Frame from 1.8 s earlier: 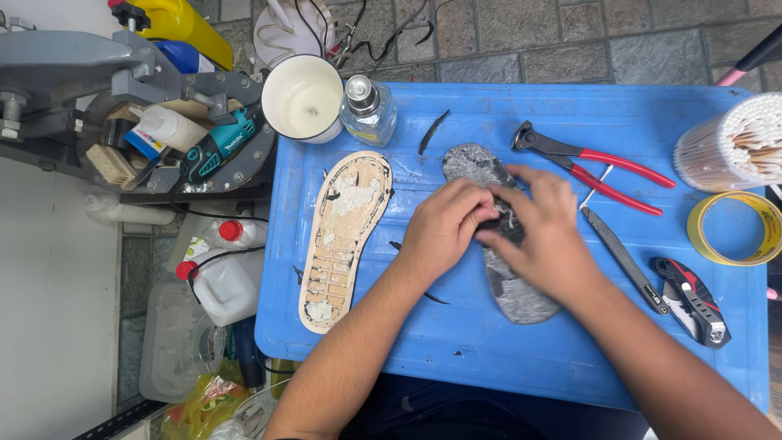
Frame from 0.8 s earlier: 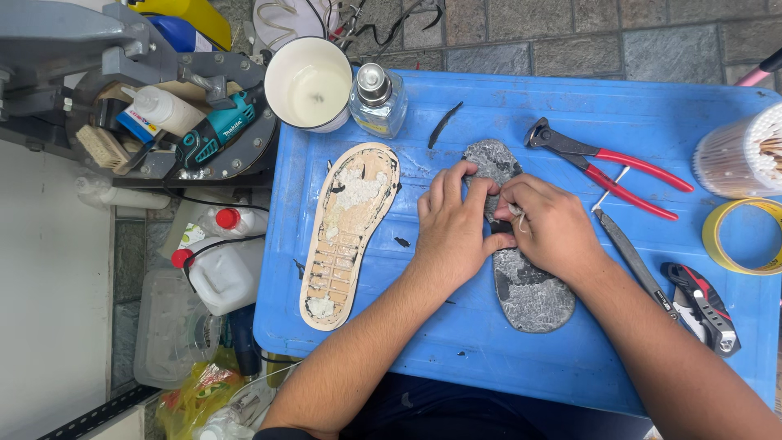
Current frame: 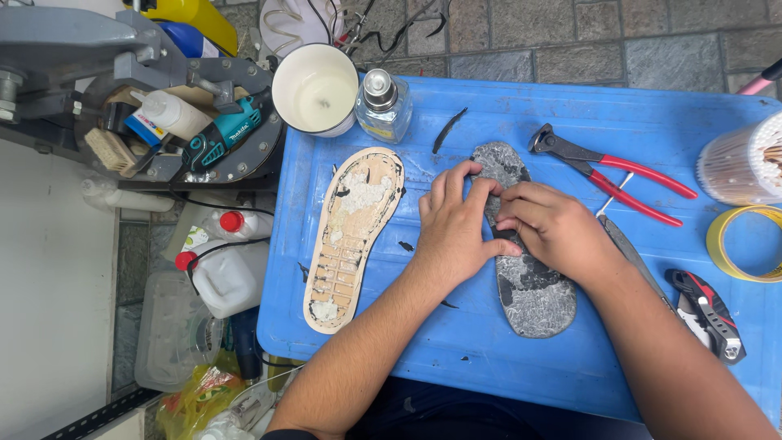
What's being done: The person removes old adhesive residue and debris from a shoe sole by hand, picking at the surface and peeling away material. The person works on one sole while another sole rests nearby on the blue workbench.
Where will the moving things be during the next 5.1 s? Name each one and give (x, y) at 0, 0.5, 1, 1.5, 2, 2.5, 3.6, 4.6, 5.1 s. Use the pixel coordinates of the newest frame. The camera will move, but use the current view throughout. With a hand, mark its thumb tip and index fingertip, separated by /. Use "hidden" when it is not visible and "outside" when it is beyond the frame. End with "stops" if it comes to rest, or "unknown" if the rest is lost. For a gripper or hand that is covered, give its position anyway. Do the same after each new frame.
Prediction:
left hand: (518, 257)/(497, 189) (512, 252)/(497, 187) (515, 253)/(496, 187) (519, 251)/(498, 184) (511, 250)/(497, 183) (515, 256)/(496, 188) (502, 221)/(487, 200) (485, 203)/(479, 191) (494, 217)/(480, 213)
right hand: (507, 225)/(501, 216) (511, 204)/(510, 197) (506, 226)/(506, 213) (505, 212)/(504, 204) (507, 215)/(509, 206) (504, 225)/(492, 207) (505, 202)/(506, 197) stops

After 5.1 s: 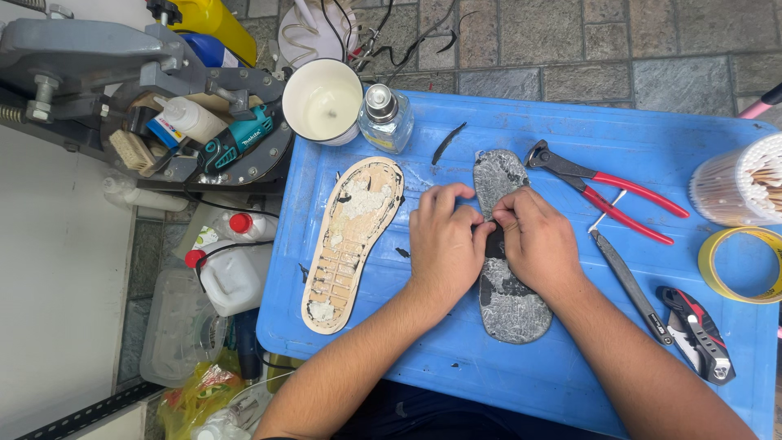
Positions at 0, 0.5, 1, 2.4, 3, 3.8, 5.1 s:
dark grey shoe sole with glue residue: (510, 247) (510, 247) (512, 244) (509, 245) (513, 263) (506, 249) (508, 229)
left hand: (489, 228)/(476, 224) (474, 216)/(480, 199) (494, 217)/(481, 203) (503, 228)/(495, 214) (497, 247)/(493, 241) (493, 225)/(485, 220) (481, 220)/(475, 218)
right hand: (502, 212)/(505, 210) (501, 212)/(504, 210) (492, 222)/(499, 212) (521, 211)/(538, 190) (524, 247)/(539, 235) (485, 285)/(494, 263) (510, 261)/(496, 250)

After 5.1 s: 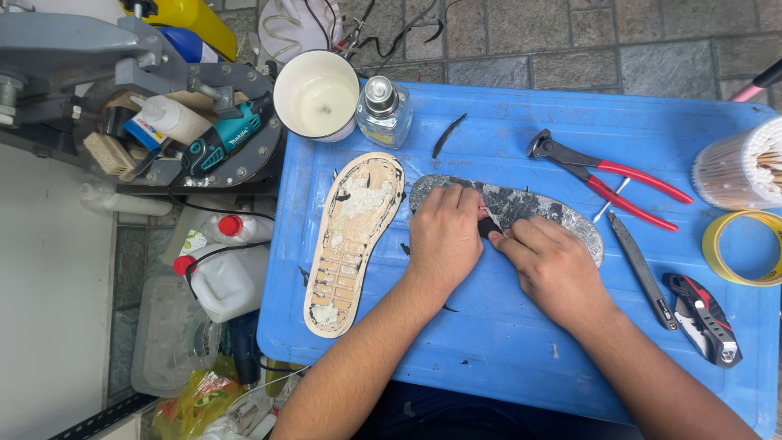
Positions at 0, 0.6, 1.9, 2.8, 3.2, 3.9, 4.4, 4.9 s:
dark grey shoe sole with glue residue: (507, 218) (509, 225) (505, 235) stops
left hand: (479, 210)/(473, 209) (436, 161)/(432, 160) (416, 107)/(358, 88) (490, 245)/(490, 237) (496, 237)/(492, 223) (497, 242)/(497, 215) (503, 234)/(502, 219) (503, 215)/(501, 207)
right hand: (511, 250)/(496, 240) (522, 270)/(495, 248) (527, 250)/(519, 239) (529, 250)/(525, 232) (512, 252)/(512, 228) (502, 233)/(513, 226) (511, 216)/(519, 208) (514, 214)/(522, 206)

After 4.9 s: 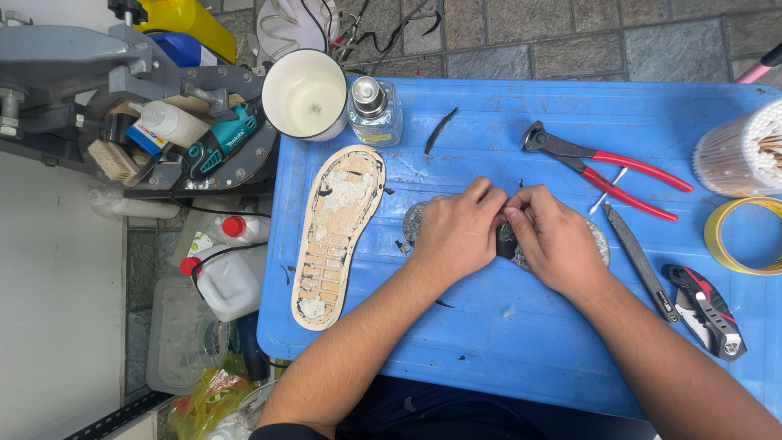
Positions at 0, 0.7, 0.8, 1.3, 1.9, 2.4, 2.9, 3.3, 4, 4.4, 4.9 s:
translucent scrap of dried adhesive: hidden hidden hidden hidden hidden (505, 211) (515, 205) (514, 203) (513, 201) (530, 194) (463, 364)
left hand: (499, 214)/(497, 206) (501, 231)/(500, 206) (503, 234)/(502, 205) (500, 218)/(492, 215) (498, 210)/(484, 205) (500, 237)/(495, 198) (497, 217)/(482, 219) (482, 201)/(469, 198) (514, 247)/(487, 204) (492, 223)/(503, 208) (510, 220)/(504, 213)
right hand: (511, 213)/(519, 204) (504, 222)/(515, 216) (507, 219)/(516, 214) (515, 203)/(524, 203) (503, 219)/(500, 206) (512, 204)/(512, 203) (519, 201)/(523, 197) (495, 223)/(494, 204) (518, 194)/(516, 185) (542, 186)/(533, 196) (563, 193)/(568, 216)

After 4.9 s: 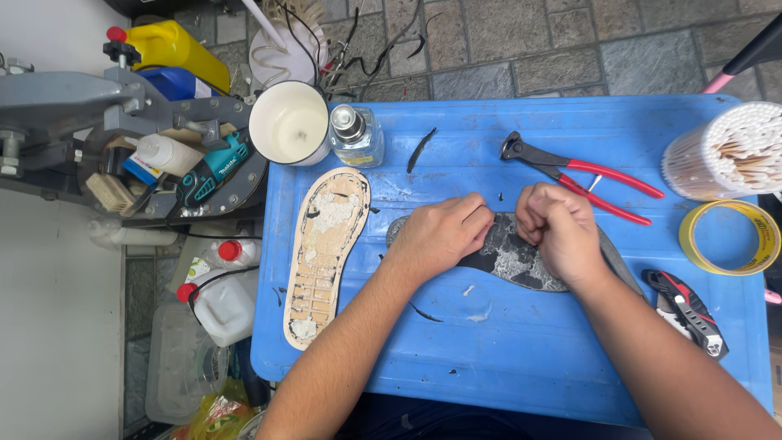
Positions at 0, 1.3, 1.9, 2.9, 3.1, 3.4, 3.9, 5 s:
dark grey shoe sole with glue residue: (489, 246) (484, 242) (482, 246) (467, 260) (464, 260) (467, 258) (476, 255) (479, 252)
left hand: (487, 229)/(481, 222) (480, 244)/(475, 206) (488, 237)/(489, 225) (440, 246)/(439, 236) (456, 263)/(453, 246) (444, 259)/(447, 249) (455, 223)/(458, 216) (457, 221)/(441, 215)
right hand: (536, 201)/(543, 223) (485, 225)/(494, 217) (523, 190)/(527, 191) (483, 254)/(481, 210) (478, 253)/(478, 220) (467, 297)/(467, 275) (473, 302)/(464, 280) (485, 296)/(484, 280)

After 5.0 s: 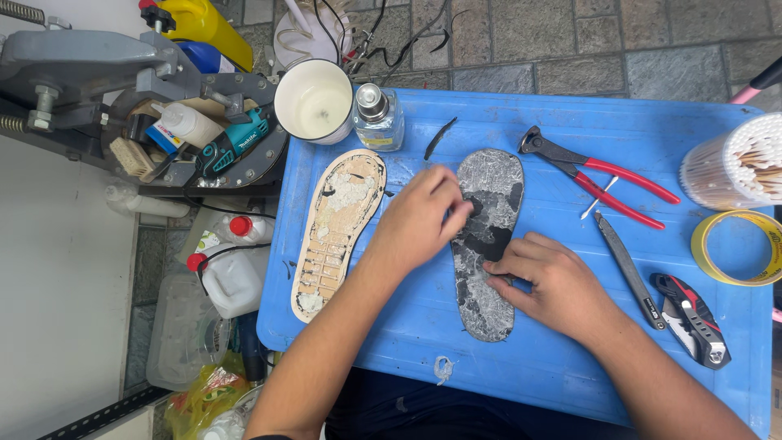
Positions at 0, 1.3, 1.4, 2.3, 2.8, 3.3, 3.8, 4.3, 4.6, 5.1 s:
left hand: (467, 210)/(451, 203) (456, 268)/(453, 262) (479, 286)/(479, 271) (492, 289)/(500, 271) (499, 284)/(500, 279) (503, 294)/(493, 271) (502, 271)/(498, 256) (504, 294)/(485, 274) (501, 279)/(496, 273) (505, 327)/(499, 323)
right hand: (490, 287)/(490, 271) (496, 250)/(492, 232) (503, 242)/(502, 223) (491, 252)/(500, 218) (491, 248)/(499, 218) (491, 247)/(499, 218) (498, 244)/(500, 219) (493, 248)/(498, 221) stops

